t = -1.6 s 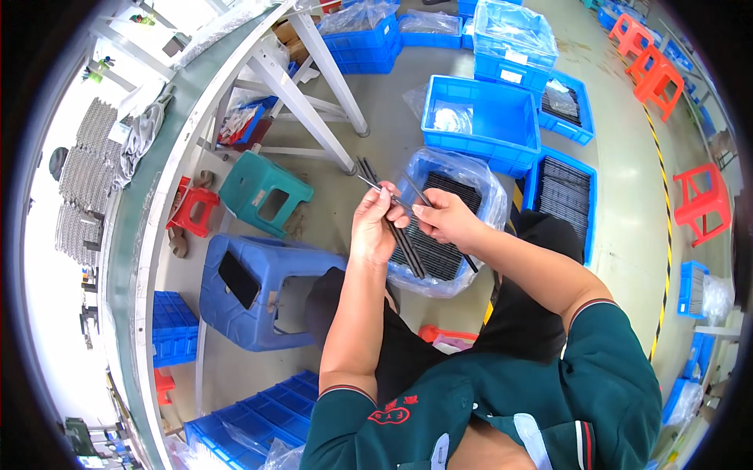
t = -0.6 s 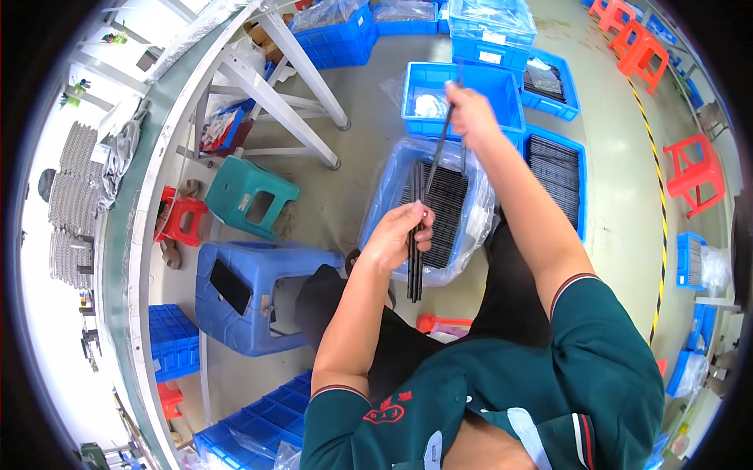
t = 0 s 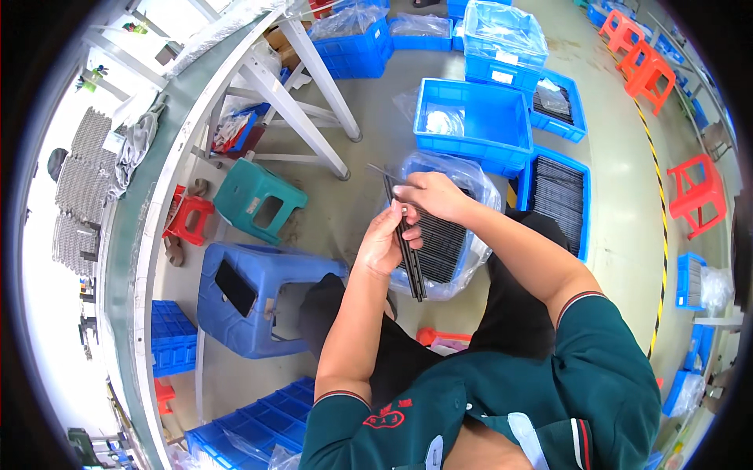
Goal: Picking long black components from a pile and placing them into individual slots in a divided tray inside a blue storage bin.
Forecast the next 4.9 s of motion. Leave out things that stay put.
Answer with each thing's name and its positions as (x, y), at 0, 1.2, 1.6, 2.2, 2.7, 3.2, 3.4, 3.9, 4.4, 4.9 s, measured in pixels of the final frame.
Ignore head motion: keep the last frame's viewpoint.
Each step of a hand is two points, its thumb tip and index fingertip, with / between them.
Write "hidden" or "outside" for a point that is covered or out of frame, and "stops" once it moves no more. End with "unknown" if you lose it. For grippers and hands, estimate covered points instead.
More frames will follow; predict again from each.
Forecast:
bundle of black rods: (404, 239) (373, 219) (390, 227) (410, 241) (423, 213) (437, 183) (425, 205) (429, 232) hidden hidden
small metal ring gauge: hidden hidden hidden (415, 216) (421, 192) (343, 211) (335, 222) (332, 227) stops
left hand: (392, 202)/(406, 214) (361, 185)/(378, 193) (383, 190)/(396, 203) (409, 205)/(417, 224) (406, 181)/(419, 200) (327, 204)/(348, 221) (319, 213)/(344, 231) (317, 216)/(342, 237) stops
right hand: (398, 189)/(414, 196) (402, 212)/(389, 196) (399, 189)/(398, 190) (432, 140)/(439, 158) (401, 161)/(402, 184) (412, 173)/(424, 178) (411, 207)/(424, 208) (418, 237)/(428, 227) (438, 233)/(444, 225) (445, 231)/(445, 229)

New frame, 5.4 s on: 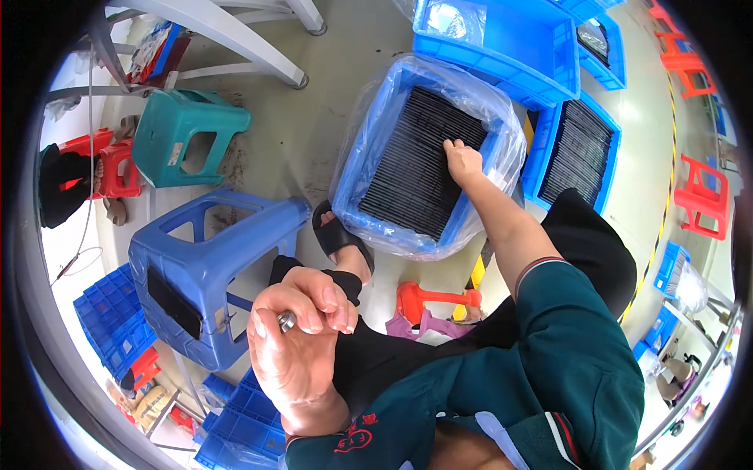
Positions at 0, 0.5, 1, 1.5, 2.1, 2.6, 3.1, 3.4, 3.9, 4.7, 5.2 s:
bundle of black rods: hidden hidden hidden hidden (569, 160) (579, 163) (486, 198) (444, 211) (460, 245) (526, 124) (632, 91)
bundle of black rods: hidden hidden hidden hidden hidden hidden hidden hidden hidden (434, 295) (417, 301)
small metal ring gauge: (286, 320) (321, 286) (411, 194) (389, 168) (399, 172) (393, 173) (270, 186) (261, 201) (273, 204) (434, 235) (431, 265)
left hand: (247, 310)/(310, 333) (289, 269)/(343, 297) (396, 173)/(415, 207) (378, 156)/(395, 179) (386, 157)/(404, 181) (377, 161)/(399, 183) (244, 189)/(295, 184) (234, 202)/(284, 197) (252, 202)/(299, 204) (416, 220)/(437, 244) (429, 260)/(437, 273)
right hand: (451, 152)/(450, 149) (468, 122)/(466, 120) (608, 167)/(609, 158) (580, 178)/(583, 164) (584, 179)/(584, 175) (577, 175)/(578, 182) (488, 239)/(498, 236) (455, 256)/(465, 251) (443, 273)/(459, 268) (478, 168)/(459, 155) (603, 64)/(599, 91)

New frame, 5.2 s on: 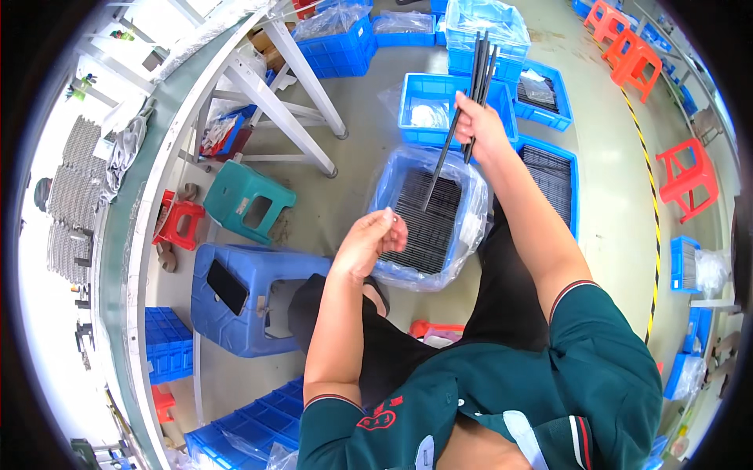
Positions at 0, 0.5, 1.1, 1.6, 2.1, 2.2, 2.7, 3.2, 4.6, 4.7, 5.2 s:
bundle of black rods: (476, 100) (387, 170) (394, 194) (401, 190) (406, 205) (404, 189) (409, 148) (418, 155) (406, 191) (406, 193) (428, 131)
bundle of black rods: (393, 246) (385, 253) (340, 214) (342, 208) (350, 214) (365, 207) (402, 222) (396, 226) (370, 210) (374, 210) (410, 234)
small metal ring gauge: (395, 217) hidden hidden hidden hidden hidden hidden (398, 202) hidden hidden hidden
left hand: (391, 210)/(402, 227) (391, 203)/(401, 222) (306, 187)/(326, 188) (326, 176)/(343, 183) (347, 179)/(362, 190) (367, 180)/(379, 194) (401, 189)/(410, 208) (391, 192)/(402, 213) (359, 178)/(374, 190) (370, 179)/(383, 193) (420, 202)/(423, 224)
right hand: (454, 98)/(460, 111) (388, 183)/(400, 187) (397, 204)/(410, 202) (399, 201)/(410, 201) (391, 205)/(399, 208) (392, 195)/(395, 199) (395, 160)/(401, 170) (403, 153)/(412, 166) (394, 198)/(401, 201) (390, 186)/(399, 194) (414, 129)/(421, 138)

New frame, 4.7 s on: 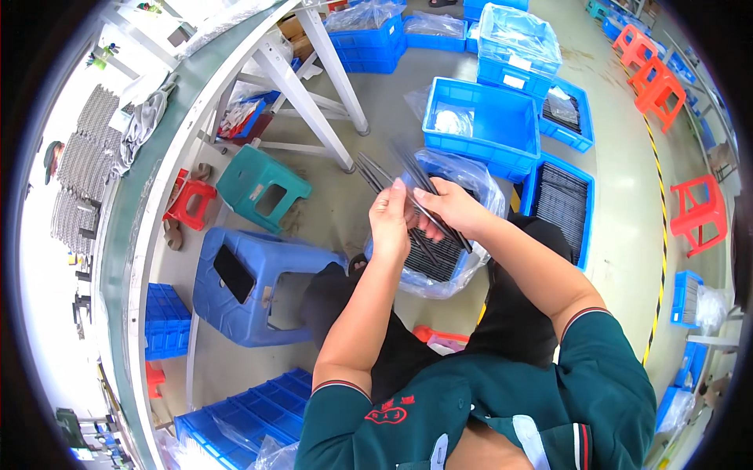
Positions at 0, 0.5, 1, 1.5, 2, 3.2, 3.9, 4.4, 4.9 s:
bundle of black rods: (431, 200) (458, 139) (417, 174) (434, 191) (440, 201) (483, 127) (413, 179) (435, 210) (433, 222)
bundle of black rods: (397, 213) (430, 241) (421, 241) (365, 208) (375, 207) (427, 239) (409, 234) (373, 210) (375, 204)
left hand: (396, 181)/(407, 197) (444, 210)/(444, 232) (417, 197)/(429, 217) (345, 175)/(363, 184) (364, 173)/(379, 184) (436, 204)/(440, 228) (399, 190)/(411, 211) (349, 176)/(368, 182) (369, 172)/(384, 185)
right hand: (415, 190)/(423, 199) (445, 135)/(450, 146) (409, 183)/(422, 194) (422, 194)/(423, 194) (426, 208)/(428, 207) (469, 112)/(471, 128) (407, 182)/(418, 196) (423, 211)/(421, 213) (420, 208)/(408, 206)

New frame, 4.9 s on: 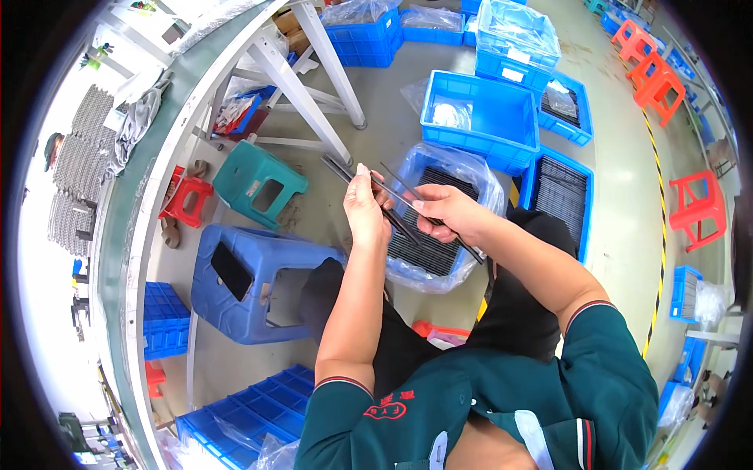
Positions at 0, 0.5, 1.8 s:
bundle of black rods: (431, 217) (442, 182) (412, 201)
bundle of black rods: (372, 200) (406, 214) (371, 204)
left hand: (365, 168)/(381, 180) (404, 176)/(413, 196) (346, 171)/(365, 179)
right hand: (417, 203)/(405, 201) (418, 160)/(414, 172) (419, 204)/(406, 196)

